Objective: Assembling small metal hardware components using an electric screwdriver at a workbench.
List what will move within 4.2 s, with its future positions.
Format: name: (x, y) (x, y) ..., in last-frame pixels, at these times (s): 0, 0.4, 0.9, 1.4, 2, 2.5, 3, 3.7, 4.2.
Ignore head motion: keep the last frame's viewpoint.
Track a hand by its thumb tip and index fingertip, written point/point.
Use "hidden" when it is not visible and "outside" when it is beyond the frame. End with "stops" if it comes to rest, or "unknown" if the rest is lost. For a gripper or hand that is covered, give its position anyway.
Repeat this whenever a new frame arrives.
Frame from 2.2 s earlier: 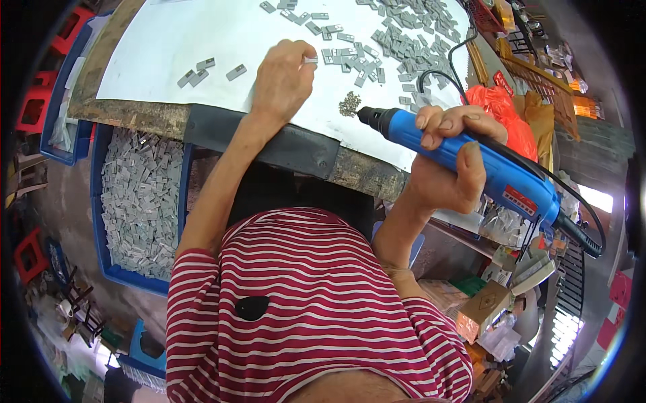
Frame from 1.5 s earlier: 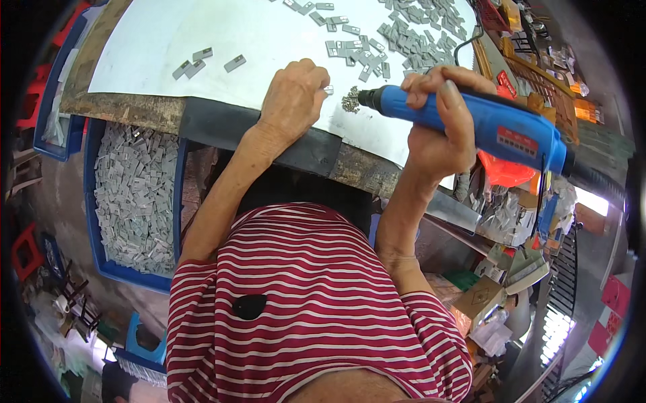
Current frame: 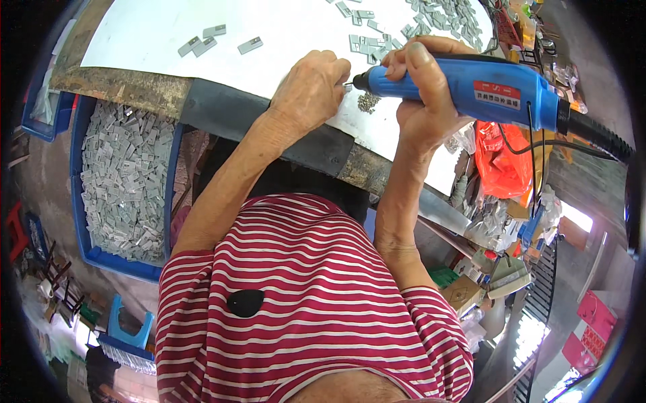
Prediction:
blue electric screwdriver: (472, 89) (468, 79) (459, 63) (466, 122) (495, 172) (490, 184) (483, 170) (492, 192) (493, 191)
small grey metal plate: (345, 88) (345, 88) (344, 87) (343, 87) (340, 87) (320, 69) (276, 44) stops
left hand: (338, 88)/(338, 78) (338, 87)/(338, 78) (337, 87)/(336, 80) (339, 85)/(336, 80) (340, 87)/(335, 79) (315, 67)/(308, 61) (270, 46)/(269, 39) (368, 116)/(375, 104) (368, 111)/(368, 106)
right hand: (415, 49)/(420, 39) (405, 49)/(412, 36) (384, 47)/(388, 40) (387, 93)/(412, 70) (482, 154)/(503, 130) (475, 160)/(491, 143) (463, 146)/(478, 126) (478, 165)/(500, 146) (485, 172)/(507, 148)

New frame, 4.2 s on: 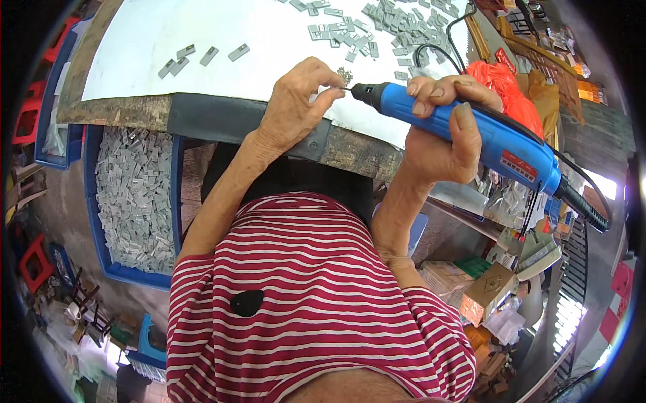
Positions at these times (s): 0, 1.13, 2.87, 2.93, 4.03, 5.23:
blue electric screwdriver: (474, 135) (476, 130) (487, 143) (488, 142) (466, 116) (403, 22)
small grey metal plate: hidden hidden (314, 35) (313, 36) (304, 71) (306, 72)
left hand: (339, 92)/(337, 88) (338, 95)/(336, 86) (314, 41)/(313, 24) (313, 42)/(311, 25) (296, 71)/(303, 60) (302, 74)/(297, 65)
right hand: (457, 114)/(476, 82) (471, 110)/(478, 77) (478, 132)/(485, 96) (478, 132)/(484, 96) (453, 101)/(456, 65) (342, 5)/outside

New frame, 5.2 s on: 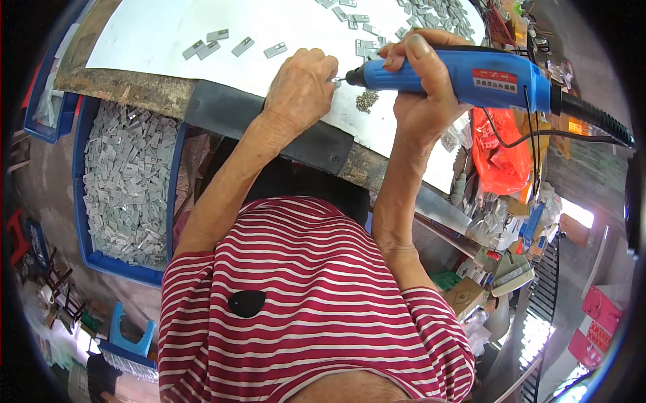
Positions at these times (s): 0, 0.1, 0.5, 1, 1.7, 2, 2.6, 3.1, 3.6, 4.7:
blue electric screwdriver: (462, 78) (459, 76) (455, 72) (445, 62) (428, 44) (436, 51) (425, 44) (468, 111) (479, 166) (487, 181)
left hand: (330, 84)/(328, 75) (329, 84)/(327, 75) (328, 84)/(327, 74) (327, 83)/(327, 76) (328, 81)/(328, 76) (326, 81)/(326, 76) (327, 84)/(325, 81) (329, 83)/(329, 77) (270, 44)/(270, 35) (321, 47)/(325, 40)
right hand: (415, 43)/(424, 33) (413, 42)/(421, 34) (406, 39)/(415, 33) (391, 38)/(394, 27) (359, 24)/(382, 13) (372, 32)/(378, 23) (360, 40)/(364, 36) (412, 87)/(422, 51) (474, 163)/(492, 130) (479, 175)/(488, 146)

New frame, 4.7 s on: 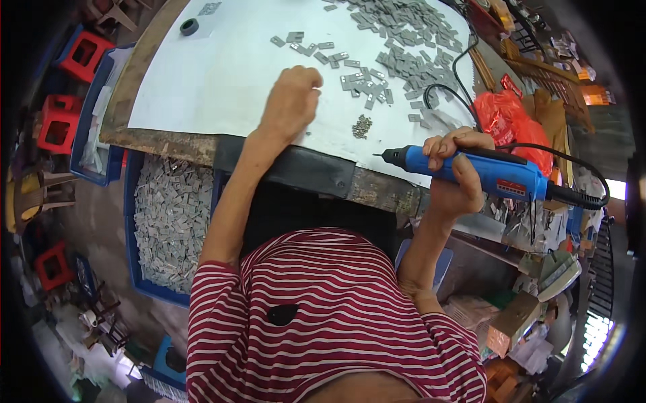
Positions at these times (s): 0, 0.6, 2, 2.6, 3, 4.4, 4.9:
blue electric screwdriver: (472, 170) (484, 181) (479, 114) (470, 102) (475, 128) (471, 142) (470, 143)
bunch of grey metal plates: (366, 86) (378, 92) (322, 78) (319, 80) (313, 92) stops
left hand: (313, 92)/(314, 85) (366, 95)/(376, 89) (329, 107)/(342, 99) (333, 107)/(349, 96) (350, 117)/(361, 100) (364, 133)/(361, 126) (366, 135)/(364, 127)
right hand: (461, 166)/(464, 135) (470, 175)/(472, 148) (453, 91)/(462, 84) (443, 82)/(451, 77) (471, 107)/(474, 94) (476, 126)/(476, 105) (475, 126)/(472, 108)

